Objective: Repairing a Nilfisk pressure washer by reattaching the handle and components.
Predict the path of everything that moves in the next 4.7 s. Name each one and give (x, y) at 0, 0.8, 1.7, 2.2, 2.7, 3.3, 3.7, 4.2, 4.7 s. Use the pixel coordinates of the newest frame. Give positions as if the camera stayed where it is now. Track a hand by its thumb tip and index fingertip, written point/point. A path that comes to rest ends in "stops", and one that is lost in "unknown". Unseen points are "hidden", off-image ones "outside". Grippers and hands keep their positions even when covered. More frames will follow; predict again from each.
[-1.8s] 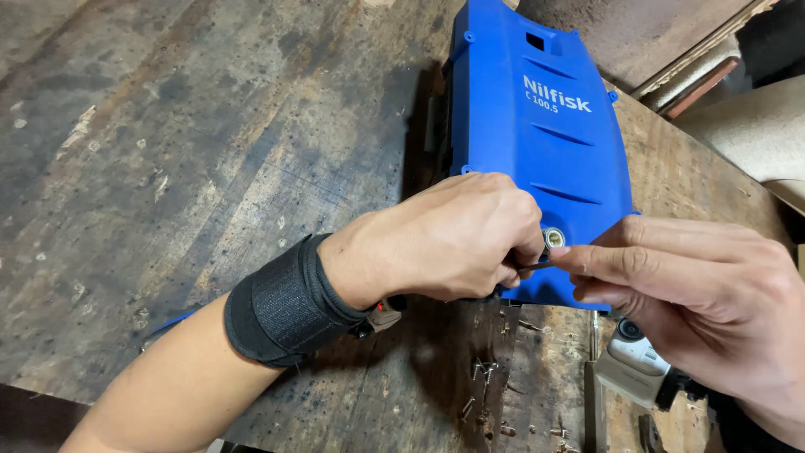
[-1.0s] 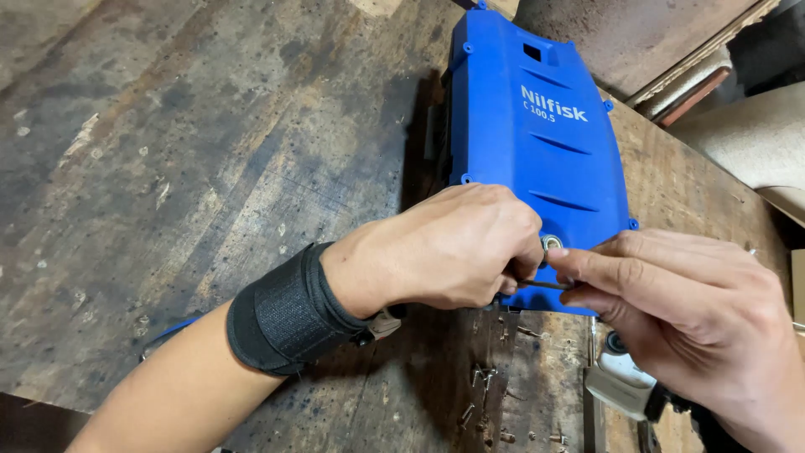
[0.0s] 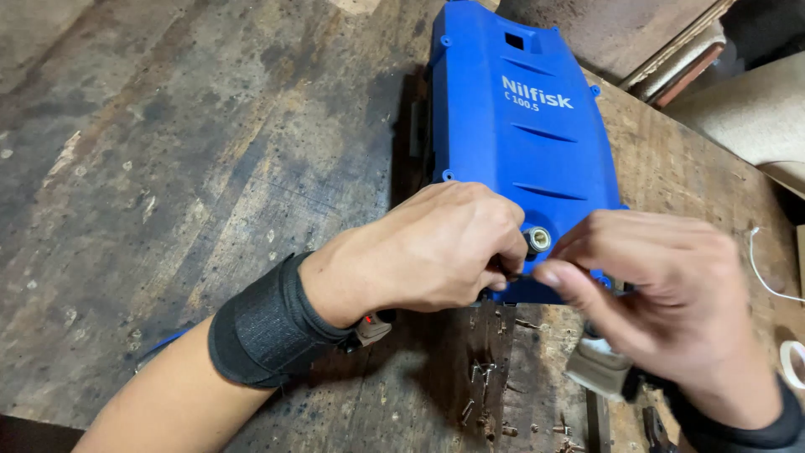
L-shaped metal hex key: (525, 276) (525, 263) (540, 278) (713, 173) (794, 123) (753, 148) (717, 171) (737, 153) (721, 170)
left hand: (501, 289)/(506, 267) (492, 286)/(498, 272) (497, 279)/(506, 275) (505, 232)/(515, 212) (488, 221)/(501, 200) (497, 232)/(516, 208) (481, 248)/(507, 220) (490, 252)/(507, 235) (492, 246)/(504, 229)
right hand: (550, 268)/(568, 278) (547, 254)/(577, 269) (569, 258)/(565, 232) unknown

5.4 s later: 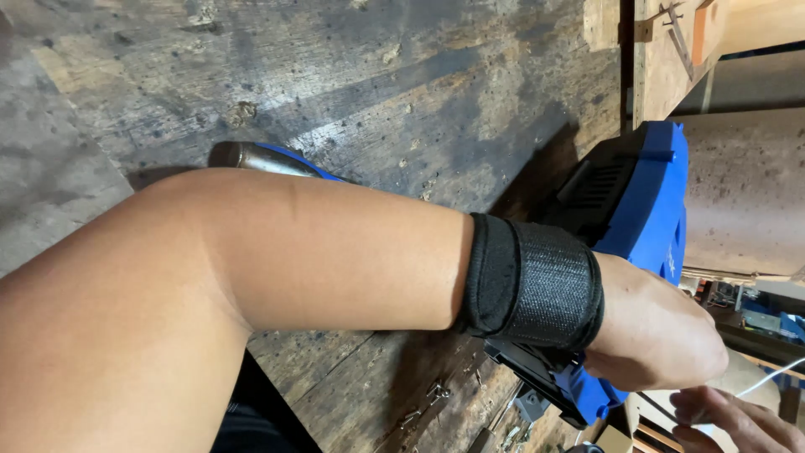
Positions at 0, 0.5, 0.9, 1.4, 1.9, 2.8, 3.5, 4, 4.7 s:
L-shaped metal hex key: (659, 408) (656, 404) (653, 401) (629, 401) (631, 404) (657, 430) (678, 438) (674, 420) (683, 437)
silver housing screw: hidden hidden hidden hidden hidden (632, 409) (659, 420) stops
left hand: (640, 371)/(648, 371) (619, 375)/(631, 370) (614, 362)/(620, 354) (615, 354)/(611, 351) (613, 364)/(617, 358) (622, 376)/(634, 386) (603, 326)/(698, 315) (613, 322)/(700, 312) (550, 356)/(683, 349)

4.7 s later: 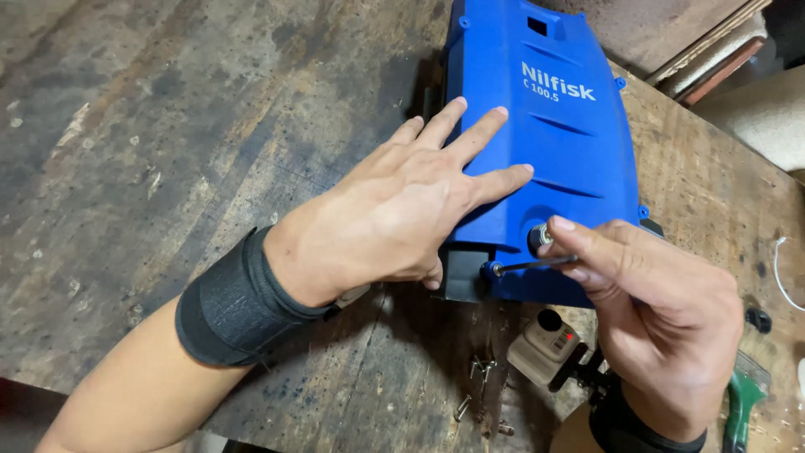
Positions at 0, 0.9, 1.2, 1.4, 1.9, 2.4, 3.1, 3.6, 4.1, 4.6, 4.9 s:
L-shaped metal hex key: (541, 263) (541, 264) (549, 268) (546, 265) (532, 267) (528, 275) (528, 269) (536, 293) (514, 249) (513, 241) (537, 267)
left hand: (427, 279)/(526, 162) (420, 279)/(527, 169) (420, 280)/(530, 170) (417, 279)/(529, 169) (484, 275)/(513, 256) (473, 270)/(510, 272) (487, 273)/(496, 269) (479, 275)/(498, 266) (473, 273)/(501, 262) (474, 265)/(488, 259) (484, 270)/(493, 272)
right hand: (568, 259)/(560, 221) (544, 261)/(583, 255) (544, 258)/(592, 290) (536, 252)/(585, 293) (523, 270)/(556, 273) (540, 280)/(510, 248) (484, 275)/(526, 264) (518, 293)/(530, 252) (511, 239)/(543, 259) (515, 232)/(532, 232) (550, 272)/(538, 227)

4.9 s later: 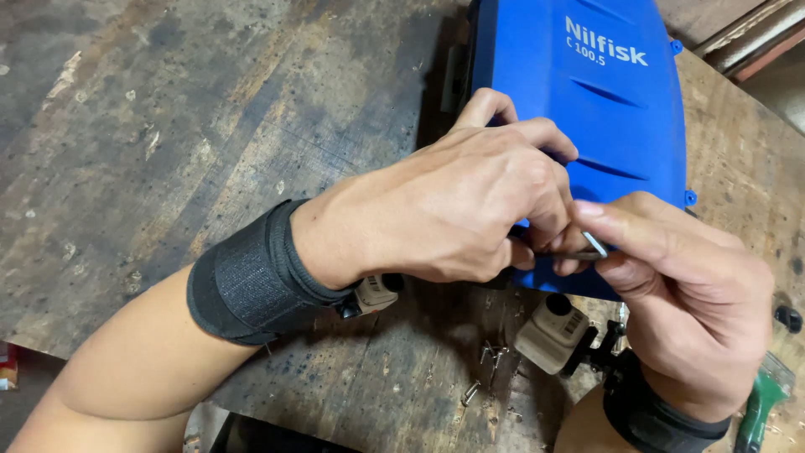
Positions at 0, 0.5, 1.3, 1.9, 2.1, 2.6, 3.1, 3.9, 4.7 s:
L-shaped metal hex key: (579, 253) (577, 256) (568, 248) (570, 245) (568, 252) (606, 270) (592, 272) (548, 249) (544, 249)
left hand: (517, 253)/(527, 256) (522, 257)/(535, 253) (521, 272)/(524, 252) (523, 271)/(526, 253) (524, 269)/(532, 258) (524, 263)/(525, 248) (518, 257)/(530, 250) (506, 217)/(529, 239) (514, 217)/(515, 233)
right hand: (594, 259)/(584, 208) (579, 253)/(581, 224) (584, 235)/(623, 253) (613, 280)/(605, 232) (614, 275)/(588, 239) (554, 226)/(611, 262) (585, 290)/(596, 257) (563, 255)/(570, 236) (563, 258)/(568, 240)

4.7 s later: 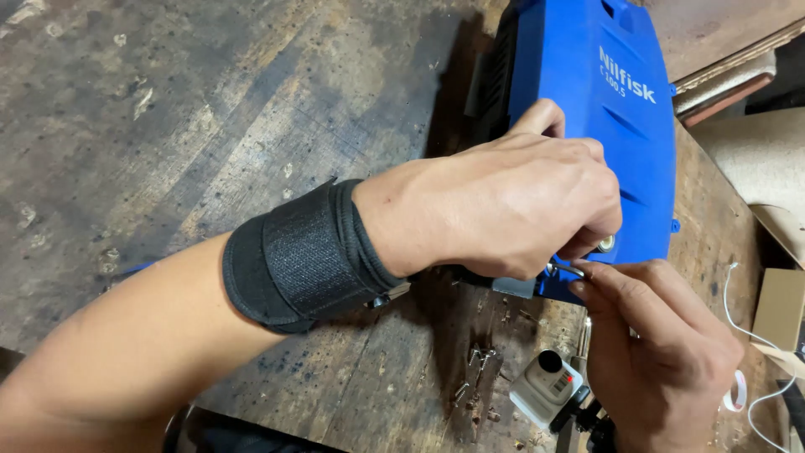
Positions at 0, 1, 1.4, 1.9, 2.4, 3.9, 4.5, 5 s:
L-shaped metal hex key: (570, 268) (576, 261) (596, 287) (574, 286) (573, 294) (552, 273) (592, 234) (592, 251)
silver housing screw: (550, 267) hidden hidden hidden hidden (572, 267) (588, 274) (563, 281)
left hand: (550, 236)/(551, 251) (565, 225)/(578, 221) (557, 214)/(557, 218) (553, 235)/(563, 238) (567, 236)/(569, 238) (510, 292)/(578, 205) (586, 224)/(609, 151) (592, 228)/(604, 139)
right hand: (585, 278)/(597, 262) (583, 276)/(586, 249) (577, 323)/(609, 262) (563, 340)/(550, 293) (590, 312)/(559, 283) (564, 296)/(610, 224) (563, 300)/(634, 219) (560, 312)/(599, 191)

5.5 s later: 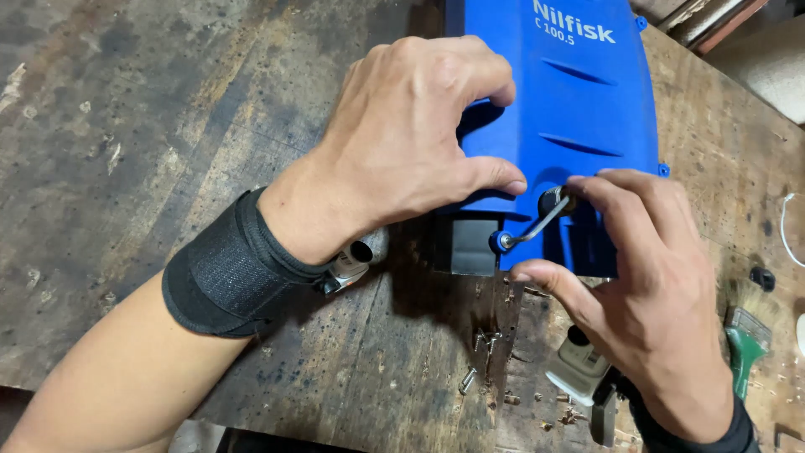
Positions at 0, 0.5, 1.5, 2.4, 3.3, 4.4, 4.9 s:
L-shaped metal hex key: (545, 220) (548, 255) (474, 273) (524, 222) (568, 249) (488, 211) (516, 231)
silver housing screw: (506, 242) (503, 238) (481, 252) (500, 252) (528, 245) hidden (492, 256)
left hand: (519, 182)/(494, 105) (507, 191)/(491, 110) (447, 212)/(507, 110) (461, 216)/(522, 92) (451, 213)/(495, 126) (458, 221)/(507, 102) (455, 216)/(521, 70)
right hand: (517, 272)/(581, 183) (585, 287)/(590, 280) (449, 297)/(518, 153) (513, 157)/(520, 150) (601, 278)/(616, 266) (439, 244)/(489, 153) (501, 154)/(515, 137)

